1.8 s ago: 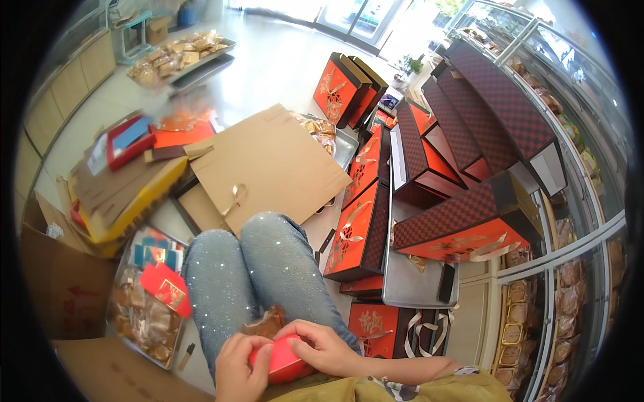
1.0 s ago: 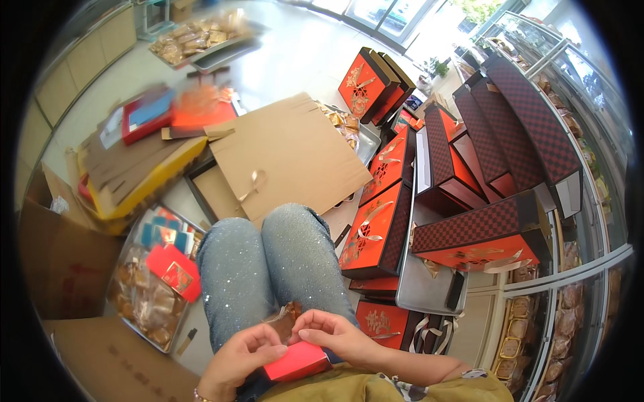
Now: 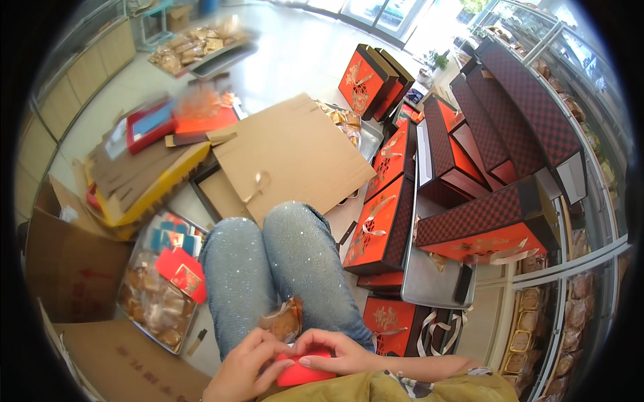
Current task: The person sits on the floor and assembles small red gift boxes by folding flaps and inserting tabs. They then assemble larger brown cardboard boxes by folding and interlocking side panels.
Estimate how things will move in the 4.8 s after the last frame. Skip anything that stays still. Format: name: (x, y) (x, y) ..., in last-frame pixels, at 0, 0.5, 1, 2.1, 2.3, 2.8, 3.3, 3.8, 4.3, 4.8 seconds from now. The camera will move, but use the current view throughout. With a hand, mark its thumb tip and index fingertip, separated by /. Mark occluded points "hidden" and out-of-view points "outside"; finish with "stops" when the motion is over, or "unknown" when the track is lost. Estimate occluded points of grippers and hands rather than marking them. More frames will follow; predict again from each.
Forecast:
small red gift box: (304, 370) (245, 328) (211, 281) (269, 292) (276, 310) (231, 279) (219, 273) (217, 279) (228, 290) (228, 285)
wrapped mooncake: (282, 321) (285, 324) (284, 319) hidden hidden (227, 289) (222, 284) (227, 285) hidden hidden
left hand: (289, 366)/(288, 353) (215, 330)/(208, 305) (179, 284)/(198, 272) (229, 295)/(243, 284) (245, 298)/(271, 319) (194, 281)/(213, 255) (193, 276)/(200, 255) (210, 282)/(204, 263) (238, 316)/(220, 289) (232, 308)/(223, 294)
right hand: (302, 360)/(295, 352) (288, 330)/(276, 303) (288, 328)/(289, 307) (302, 292)/(296, 262) (299, 306)/(299, 261) (235, 268)/(232, 249) (230, 264)/(215, 250) (224, 277)/(208, 259) (252, 314)/(232, 273) (242, 300)/(235, 286)

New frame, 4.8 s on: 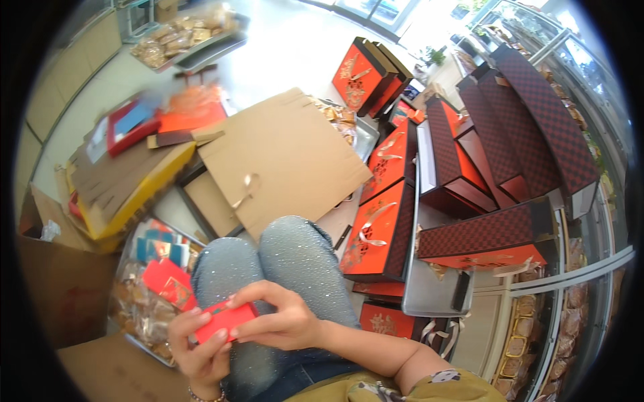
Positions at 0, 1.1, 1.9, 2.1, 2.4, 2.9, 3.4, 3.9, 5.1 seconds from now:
small red gift box: (225, 323) (265, 172) hidden hidden hidden hidden hidden hidden hidden
brown cardboard box tray with black folding sides: (283, 161) (283, 161) (283, 161) (283, 161) (287, 158) (292, 144) (311, 125) (257, 308) (249, 315)
left hand: (233, 345)/(221, 332) (181, 343)/(211, 319) (269, 191)/(310, 206) (265, 196)/(303, 210) (280, 206)/(318, 212) unknown
right hand: (244, 339)/(235, 328) (293, 180)/(288, 167) (341, 159)/(342, 165) (322, 205)/(337, 212) (306, 217)/(306, 223) (329, 168)/(329, 169) (389, 112)/(381, 105) (399, 232)/(383, 222) (369, 228)/(370, 206)

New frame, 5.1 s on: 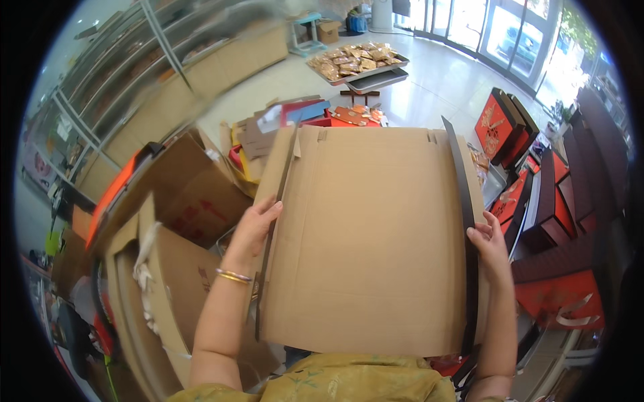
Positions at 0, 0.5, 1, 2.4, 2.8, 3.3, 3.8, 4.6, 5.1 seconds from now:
brown cardboard box tray with black folding sides: (368, 238) (389, 231) (391, 233) (402, 239) (391, 232) (388, 227) (387, 232) (389, 228) (384, 227)
left hand: (281, 201)/(279, 200) (330, 210)/(317, 197) (339, 202)/(319, 196) (303, 277)/(329, 268) (324, 256)/(332, 242) (324, 269)/(342, 265) (296, 313)/(313, 289) (294, 319)/(307, 304) (306, 309)/(315, 303)
right hand: (470, 228)/(476, 217) (452, 224)/(462, 209) (444, 237)/(437, 223) (461, 301)/(450, 282) (450, 276)/(456, 261) (438, 280)/(437, 275) (422, 316)/(436, 309) (440, 300)/(442, 297) (451, 293)/(448, 291)

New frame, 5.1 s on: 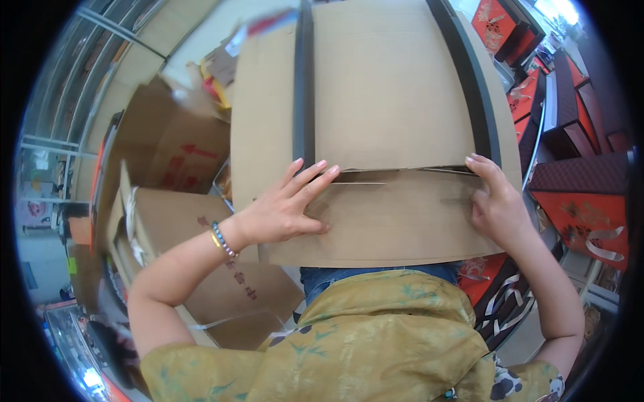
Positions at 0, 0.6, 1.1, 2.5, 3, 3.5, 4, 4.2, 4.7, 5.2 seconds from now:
brown cardboard box tray with black folding sides: (387, 116) (396, 117) (394, 114) (384, 90) (381, 81) stops
left hand: (311, 235)/(321, 226) (297, 236)/(294, 216) (313, 256)/(332, 202) (301, 175)/(289, 145) (325, 174)/(297, 150) (326, 195)/(332, 184) (320, 171)/(310, 162) (321, 158)/(271, 129) (339, 170)/(334, 160) (314, 177)/(313, 168)
right hand: (481, 197)/(477, 196) (489, 229)/(492, 221) (494, 236)/(487, 218) (484, 174)/(488, 130) (477, 169)/(491, 138) (474, 196)/(470, 179) (478, 160)/(498, 131) (471, 150)/(503, 117) (454, 173)/(459, 152) (468, 163)/(466, 154)

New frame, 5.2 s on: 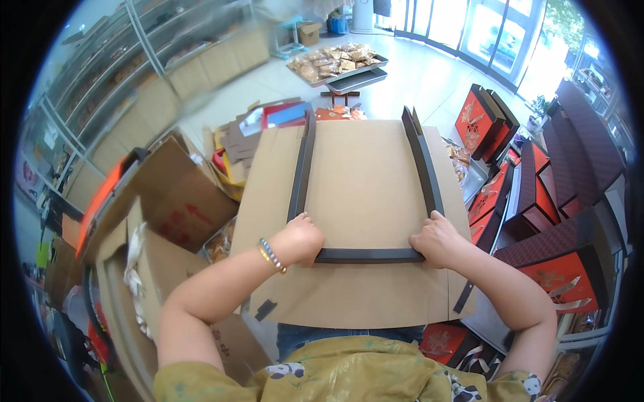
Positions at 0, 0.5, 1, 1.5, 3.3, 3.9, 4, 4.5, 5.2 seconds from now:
brown cardboard box tray with black folding sides: (364, 189) (369, 211) (361, 238) (365, 232) (355, 238) (362, 216) (362, 215) (388, 216) (382, 215)
left hand: (301, 261)/(301, 253) (286, 233)/(267, 218) (294, 197)/(279, 186) (318, 154)/(312, 156) (302, 142)/(297, 145) (348, 108)/(337, 105) (345, 102)/(334, 94) (302, 274)/(326, 253) (339, 240)/(338, 233)
right hand: (427, 257)/(426, 250) (304, 316)/(309, 290) (430, 200)/(437, 186) (427, 202)/(433, 192) (357, 172)/(370, 165) (370, 141)/(377, 135) (379, 140)/(384, 137) (438, 159)/(432, 168) (433, 255)/(436, 243)

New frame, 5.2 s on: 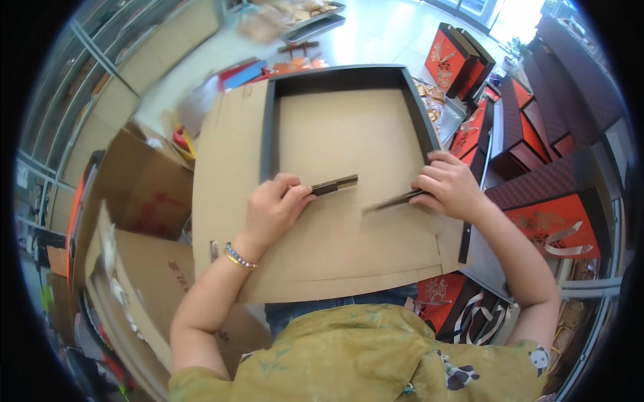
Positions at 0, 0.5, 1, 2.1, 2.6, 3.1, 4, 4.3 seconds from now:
brown cardboard box tray with black folding sides: (352, 161) (345, 155) (348, 150) (347, 142) (345, 133) (345, 137) (312, 111) (398, 44)
flat brown cardboard sheet: (324, 196) (324, 196) (324, 196) (324, 196) (324, 196) (324, 196) (291, 210) (279, 189)
left hand: (308, 196)/(305, 189) (278, 279)/(307, 227) (281, 276)/(298, 225) (268, 223)/(290, 190) (293, 178)/(278, 159) (282, 208)/(277, 198) (183, 193)/(161, 197) (165, 214)/(151, 226)
right hand: (418, 201)/(420, 187) (416, 238)/(408, 205) (438, 258)/(412, 220) (438, 210)/(436, 190) (428, 174)/(441, 156) (422, 201)/(419, 189) (354, 205)/(353, 183) (399, 103)/(409, 86)

